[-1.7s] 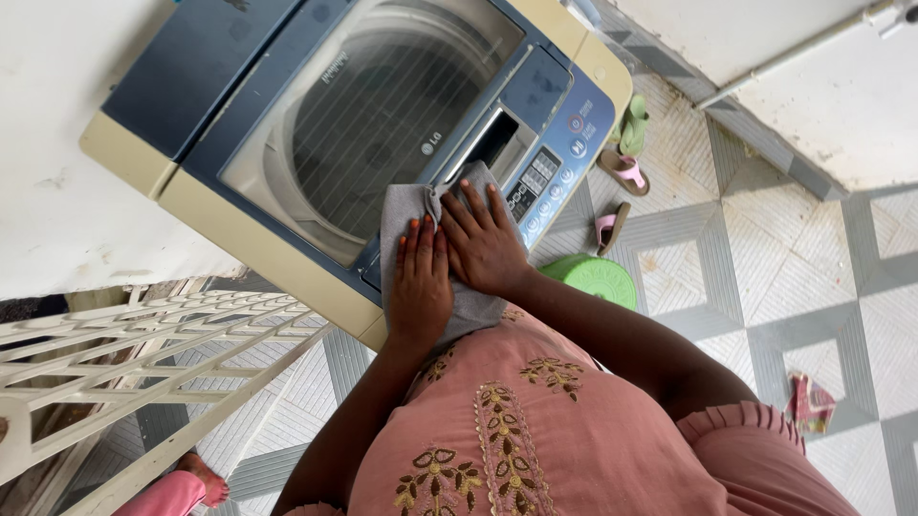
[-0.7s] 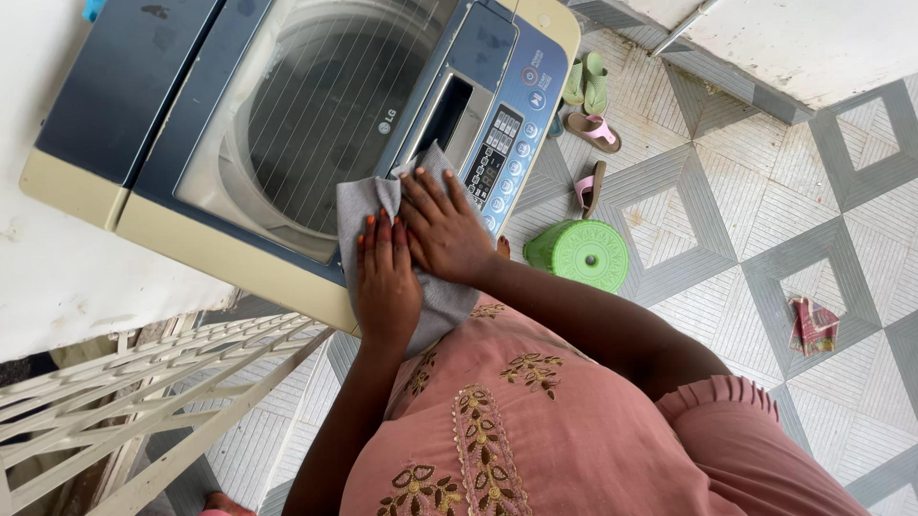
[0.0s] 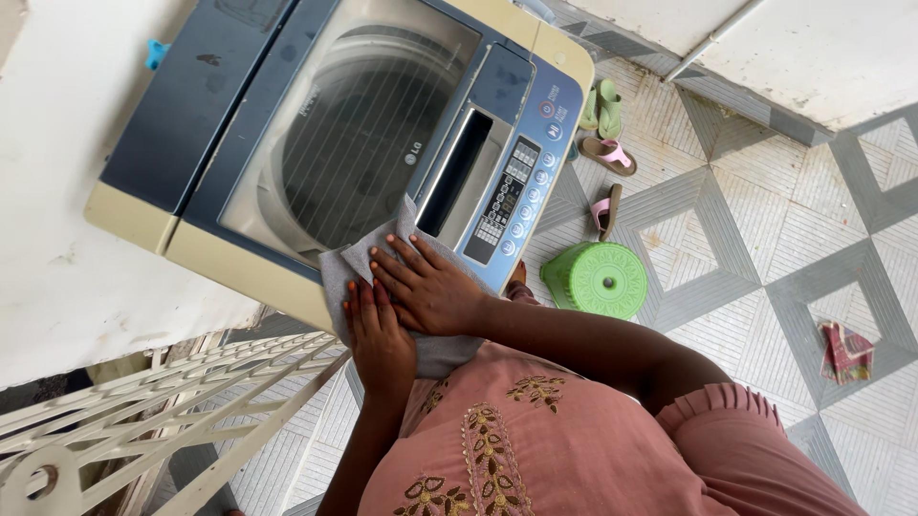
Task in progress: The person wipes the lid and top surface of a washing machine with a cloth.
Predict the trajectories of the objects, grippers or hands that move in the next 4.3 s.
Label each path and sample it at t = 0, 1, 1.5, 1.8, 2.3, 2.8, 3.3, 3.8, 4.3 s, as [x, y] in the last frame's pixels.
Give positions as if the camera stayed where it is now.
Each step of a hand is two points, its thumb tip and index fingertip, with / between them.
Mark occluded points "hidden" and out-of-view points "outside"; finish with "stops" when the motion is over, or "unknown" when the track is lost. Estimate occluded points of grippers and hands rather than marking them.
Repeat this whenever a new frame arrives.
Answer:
grey cloth: [399, 290] [391, 282] [380, 286] [354, 274] [387, 299] [412, 308] [370, 292] [331, 279] [270, 253]
left hand: [392, 310]/[377, 282] [401, 314]/[377, 287] [397, 311]/[375, 284] [369, 296]/[341, 272] [401, 332]/[381, 308] [433, 345]/[416, 320] [378, 313]/[361, 291] [340, 296]/[319, 274] [278, 265]/[250, 248]
right hand: [388, 312]/[375, 264] [396, 316]/[377, 274] [389, 306]/[369, 270] [358, 296]/[339, 260] [404, 323]/[384, 298] [430, 334]/[421, 309] [380, 316]/[362, 281] [345, 302]/[321, 267] [283, 269]/[253, 244]

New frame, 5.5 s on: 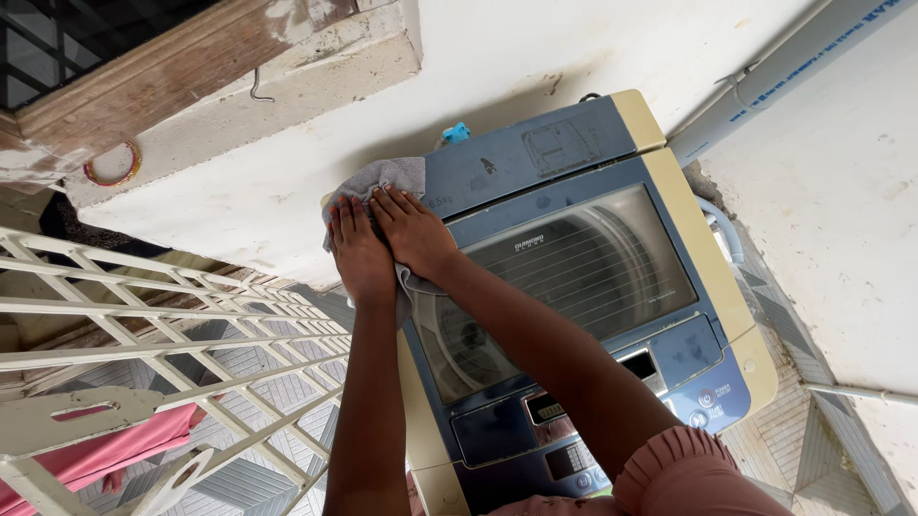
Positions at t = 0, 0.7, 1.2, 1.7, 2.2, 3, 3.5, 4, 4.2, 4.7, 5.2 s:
grey cloth: [379, 218] [383, 212] [468, 193] [551, 172] [579, 174] [635, 237] [665, 318] [683, 405] [704, 409] [686, 387] [673, 354]
left hand: [369, 222]/[355, 200] [378, 196]/[357, 181] [480, 174]/[458, 156] [562, 157]/[540, 134] [600, 159]/[583, 135] [660, 237]/[670, 212] [694, 328]/[716, 301] [710, 433]/[734, 402] [711, 463]/[724, 425] [702, 426]/[709, 390] [690, 363]/[694, 327]
right hand: [385, 230]/[373, 199] [390, 205]/[386, 182] [488, 176]/[486, 156] [568, 155]/[567, 136] [601, 158]/[606, 138] [666, 244]/[674, 234] [703, 339]/[712, 324] [712, 438]/[725, 409] [745, 461]/[757, 431] [710, 414]/[724, 383] [705, 359]/[713, 329]

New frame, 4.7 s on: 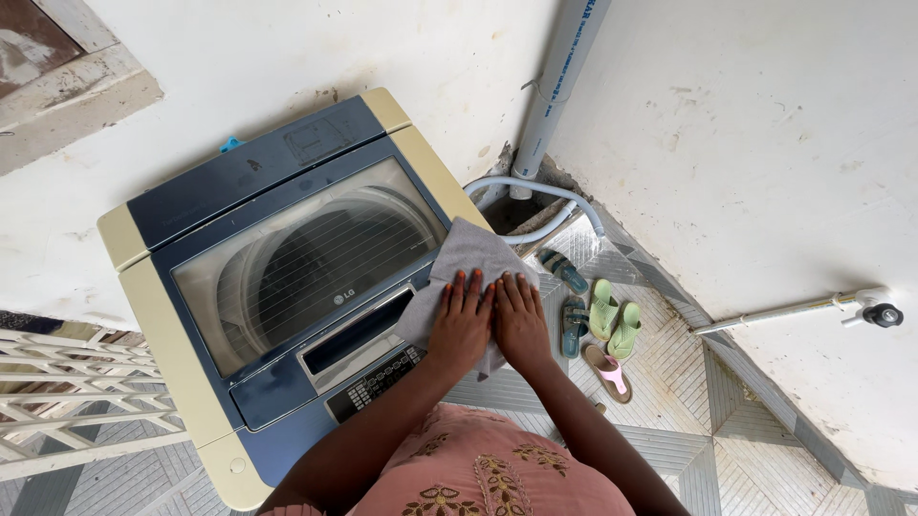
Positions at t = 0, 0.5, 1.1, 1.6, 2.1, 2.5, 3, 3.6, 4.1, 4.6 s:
grey cloth: [470, 291] [456, 267] [461, 306] [448, 315] [448, 287] [416, 341] [412, 310] [370, 349] [340, 362] [337, 350]
left hand: [491, 321]/[491, 289] [474, 272]/[471, 241] [467, 331]/[467, 305] [458, 344]/[456, 316] [440, 308]/[434, 280] [414, 387]/[412, 350] [411, 330]/[402, 300] [371, 382]/[366, 350] [340, 403]/[335, 365] [339, 380]/[339, 344]
right hand: [496, 309]/[501, 279] [478, 262]/[478, 236] [479, 320]/[478, 294] [467, 324]/[462, 297] [455, 280]/[455, 264] [430, 354]/[426, 339] [413, 299]/[416, 292] [371, 355]/[374, 334] [339, 389]/[342, 339] [331, 380]/[343, 328]

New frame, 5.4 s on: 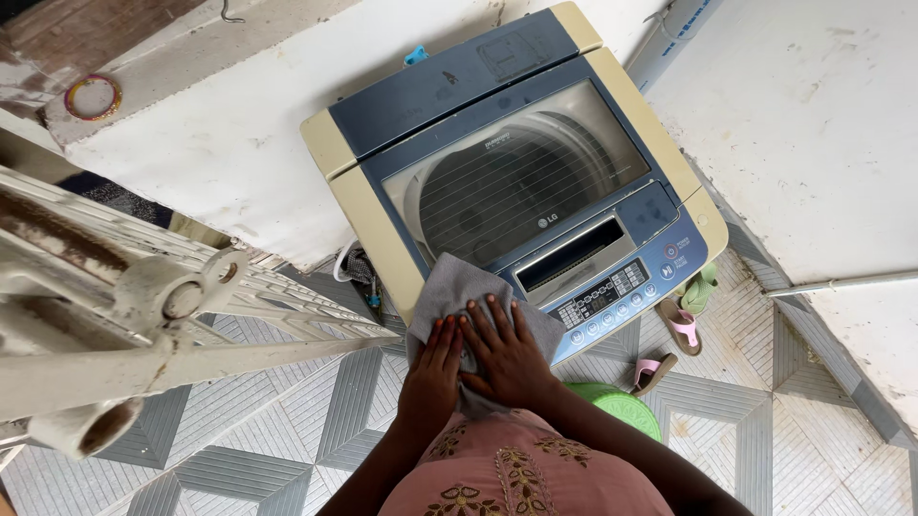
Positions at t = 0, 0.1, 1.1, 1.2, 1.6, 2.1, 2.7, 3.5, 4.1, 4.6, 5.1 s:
grey cloth: [478, 330] [470, 318] [482, 348] [478, 343] [458, 291] [483, 345] [465, 282] [519, 313] [595, 251] [617, 212] [602, 275]
left hand: [456, 365]/[457, 331] [449, 344]/[449, 309] [469, 379]/[467, 344] [465, 372]/[464, 339] [445, 315]/[441, 282] [469, 375]/[464, 341] [458, 299]/[455, 267] [520, 335]/[516, 302] [592, 270]/[591, 240] [607, 225]/[607, 200] [592, 300]/[591, 265]
right hand: [460, 371]/[465, 315] [453, 352]/[458, 301] [472, 382]/[474, 336] [469, 375]/[471, 329] [447, 319]/[449, 276] [471, 377]/[475, 333] [462, 303]/[462, 264] [526, 330]/[523, 293] [601, 263]/[606, 229] [625, 219]/[631, 188] [599, 289]/[604, 255]

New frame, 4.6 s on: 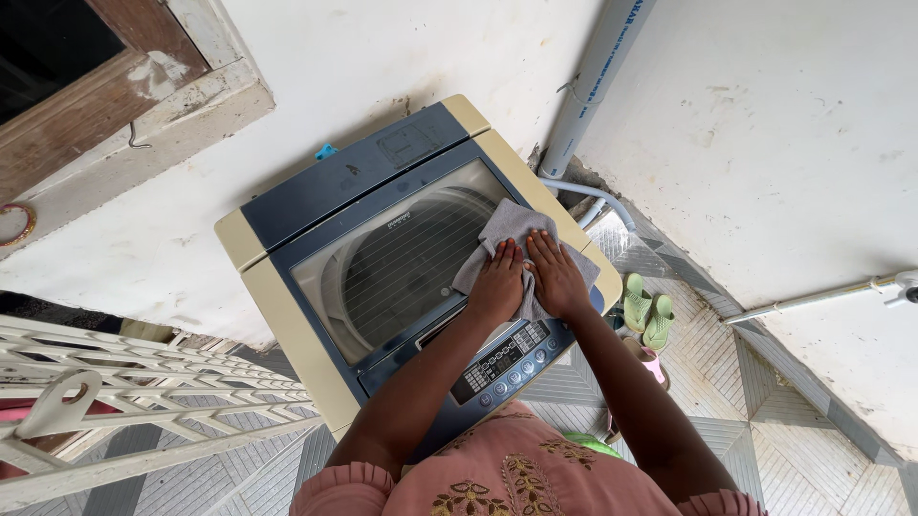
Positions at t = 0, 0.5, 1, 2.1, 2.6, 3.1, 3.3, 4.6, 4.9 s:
grey cloth: [524, 259] [513, 323] [538, 294] [558, 308] [551, 260] [551, 270] [551, 297] [553, 260] [547, 260]
left hand: [518, 273]/[516, 249] [506, 350]/[501, 315] [534, 317]/[531, 286] [554, 342]/[554, 308] [551, 286]/[545, 251] [543, 287]/[543, 261] [545, 329]/[546, 301] [555, 267]/[547, 242] [551, 267]/[542, 242]
right hand: [529, 265]/[530, 236] [514, 336]/[513, 303] [542, 303]/[547, 272] [567, 328]/[574, 297] [561, 263]/[568, 235] [565, 279]/[567, 250] [565, 314]/[568, 282] [558, 265]/[559, 235] [556, 263]/[558, 234]

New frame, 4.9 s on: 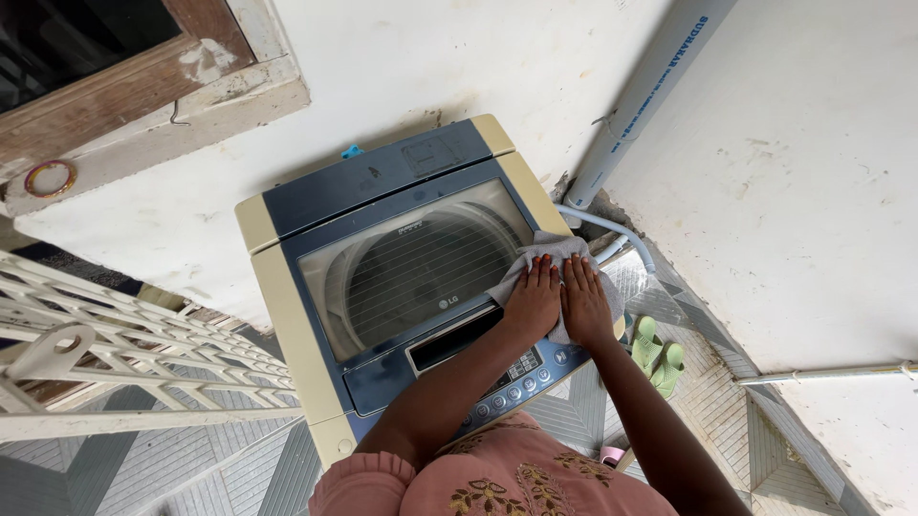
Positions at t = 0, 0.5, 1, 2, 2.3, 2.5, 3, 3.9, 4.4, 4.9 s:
grey cloth: [555, 284] [485, 343] [515, 329] [516, 355] [459, 381] [427, 384] [363, 375] [334, 332] [315, 291] [305, 253]
left hand: [557, 291]/[553, 266] [479, 368]/[477, 336] [512, 355]/[505, 321] [512, 384]/[507, 348] [466, 431]/[455, 383] [437, 440]/[422, 391] [374, 421]/[351, 376] [329, 375]/[314, 330] [309, 318]/[286, 275] [318, 296]/[280, 262]
right hand: [563, 288]/[570, 260] [485, 357]/[493, 320] [516, 348]/[517, 312] [517, 374]/[532, 331] [461, 417]/[465, 364] [432, 426]/[428, 372] [362, 411]/[355, 360] [332, 362]/[324, 320] [349, 314]/[300, 289] [310, 267]/[286, 252]

